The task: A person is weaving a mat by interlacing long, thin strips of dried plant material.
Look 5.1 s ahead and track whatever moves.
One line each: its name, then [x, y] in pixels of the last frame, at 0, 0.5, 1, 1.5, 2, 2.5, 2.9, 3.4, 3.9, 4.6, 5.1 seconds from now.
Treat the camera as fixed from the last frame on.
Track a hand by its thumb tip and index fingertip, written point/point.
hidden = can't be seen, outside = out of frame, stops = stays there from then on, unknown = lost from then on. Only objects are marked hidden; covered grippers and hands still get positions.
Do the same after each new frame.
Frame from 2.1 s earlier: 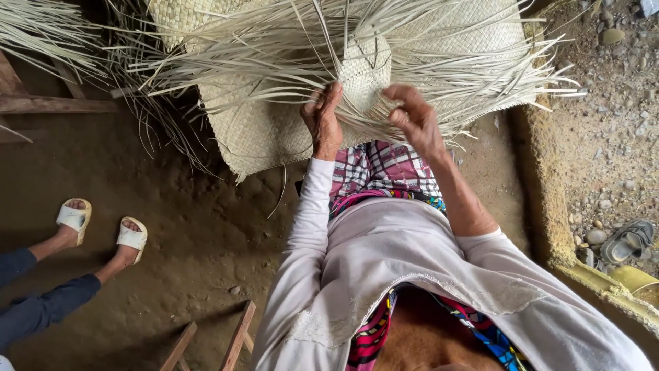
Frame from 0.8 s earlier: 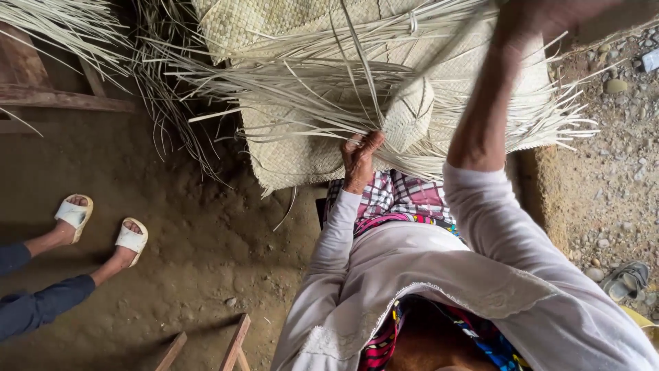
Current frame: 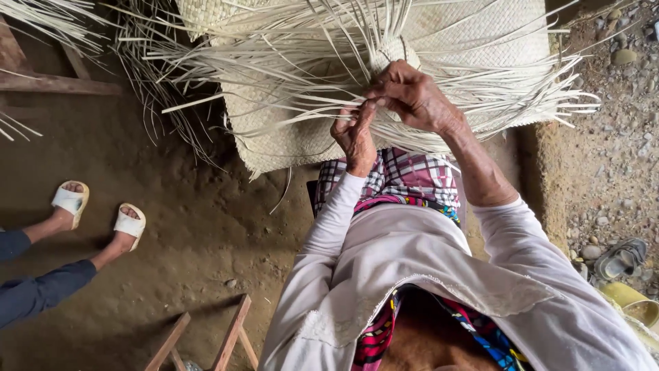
partly woven straw piece with long loose strips: [394, 74] [399, 80] [402, 84] [397, 85] [398, 87] [399, 88] [400, 91] stops
left hand: [371, 103]/[367, 104] [378, 98]/[369, 85] [346, 109]/[341, 102] [342, 127]/[343, 127] [370, 129]/[370, 124] [371, 128]/[371, 131] [380, 134]/[382, 137] [387, 132]/[385, 133] [383, 127]/[383, 129] [386, 126]/[384, 130] [382, 130]/[377, 137]
right hand: [377, 97]/[369, 90] [376, 104]/[381, 100] [383, 142]/[382, 130] [418, 119]/[419, 115] [411, 126]/[414, 123] [404, 124]/[406, 96] [408, 126]/[390, 94] [393, 121]/[385, 130] [476, 42]/[474, 38] [402, 101]/[404, 101] [376, 122]/[385, 117]

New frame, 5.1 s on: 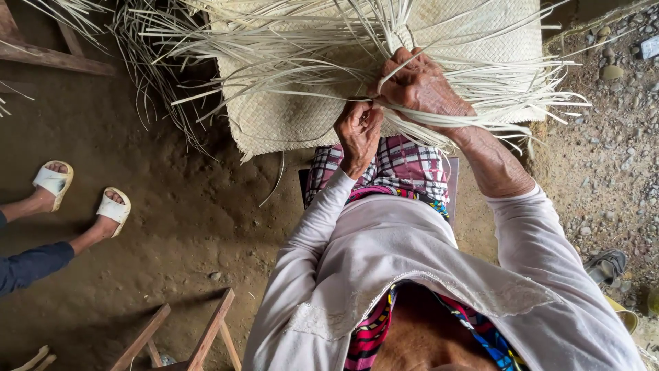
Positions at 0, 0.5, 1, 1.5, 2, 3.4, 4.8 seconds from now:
left hand: [377, 107]/[371, 113] [385, 101]/[382, 106] [383, 103]/[379, 107] [384, 104]/[386, 108] [383, 102]/[385, 104] [379, 110]/[378, 113] [383, 104]/[381, 100]
right hand: [371, 93]/[380, 90] [416, 57]/[402, 71] [395, 120]/[391, 88] [377, 100]/[385, 93] [401, 112]/[389, 102] [394, 91]/[391, 95] [376, 84]/[385, 88]

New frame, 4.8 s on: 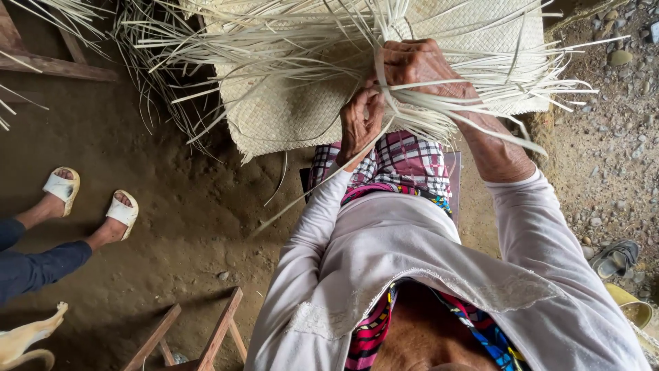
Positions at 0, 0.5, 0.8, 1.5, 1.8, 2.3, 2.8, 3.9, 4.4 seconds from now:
left hand: [379, 99]/[377, 95] [373, 98]/[378, 102] [377, 98]/[377, 93] [372, 100]/[378, 100] [380, 98]/[377, 93] [369, 104]/[366, 100] [378, 97]/[381, 92] [374, 108]/[384, 99] [370, 109]/[372, 104]
right hand: [369, 80]/[379, 84] [385, 104]/[377, 100] [384, 95]/[376, 90] [388, 104]/[372, 99] [362, 83]/[366, 81] [383, 90]/[375, 96] [361, 86]/[368, 77] [361, 106]/[373, 97] [375, 100]/[376, 95]

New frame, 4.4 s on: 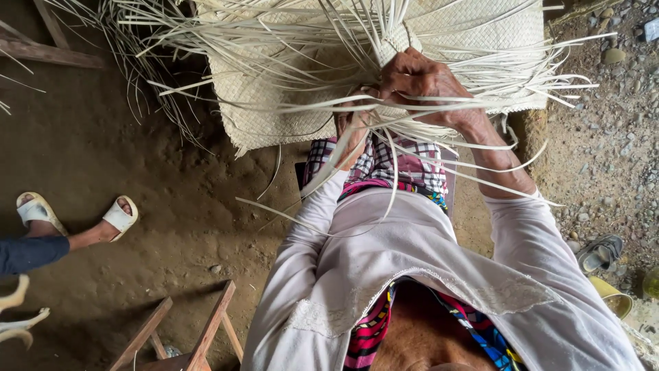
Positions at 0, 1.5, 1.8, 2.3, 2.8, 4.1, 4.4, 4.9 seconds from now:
left hand: [368, 105]/[370, 100] [379, 104]/[378, 99] [379, 105]/[377, 102] [391, 106]/[387, 96] [369, 110]/[372, 112] [338, 74]/[356, 65] [340, 43]/[334, 36] [205, 20]/[218, 23]
right hand: [376, 97]/[377, 92] [368, 88]/[368, 81] [374, 89]/[373, 91] [374, 99]/[373, 94] [360, 90]/[365, 84] [380, 77]/[366, 78] [420, 92]/[411, 87] [483, 84]/[554, 59]

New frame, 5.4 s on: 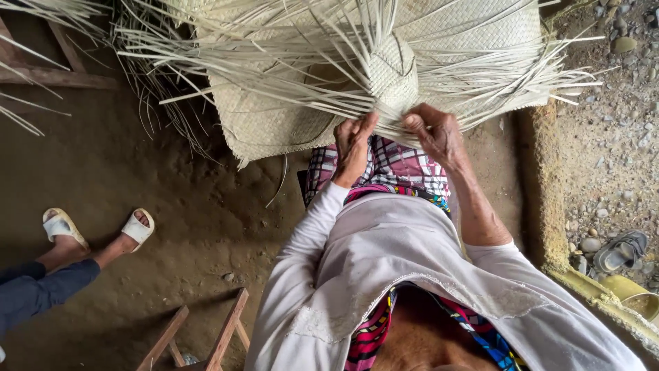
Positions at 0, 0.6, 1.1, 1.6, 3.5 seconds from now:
partly woven straw piece with long loose strips: [391, 76] [376, 43] [373, 38] [377, 47] [376, 55]
left hand: [369, 117]/[369, 126] [357, 71]/[353, 64] [357, 72]/[345, 76] [332, 68]/[334, 60] [347, 92]/[349, 98]
right hand: [405, 114]/[405, 121] [391, 110]/[388, 99] [355, 63]/[345, 56] [288, 186]/[303, 181] [397, 39]/[411, 23]

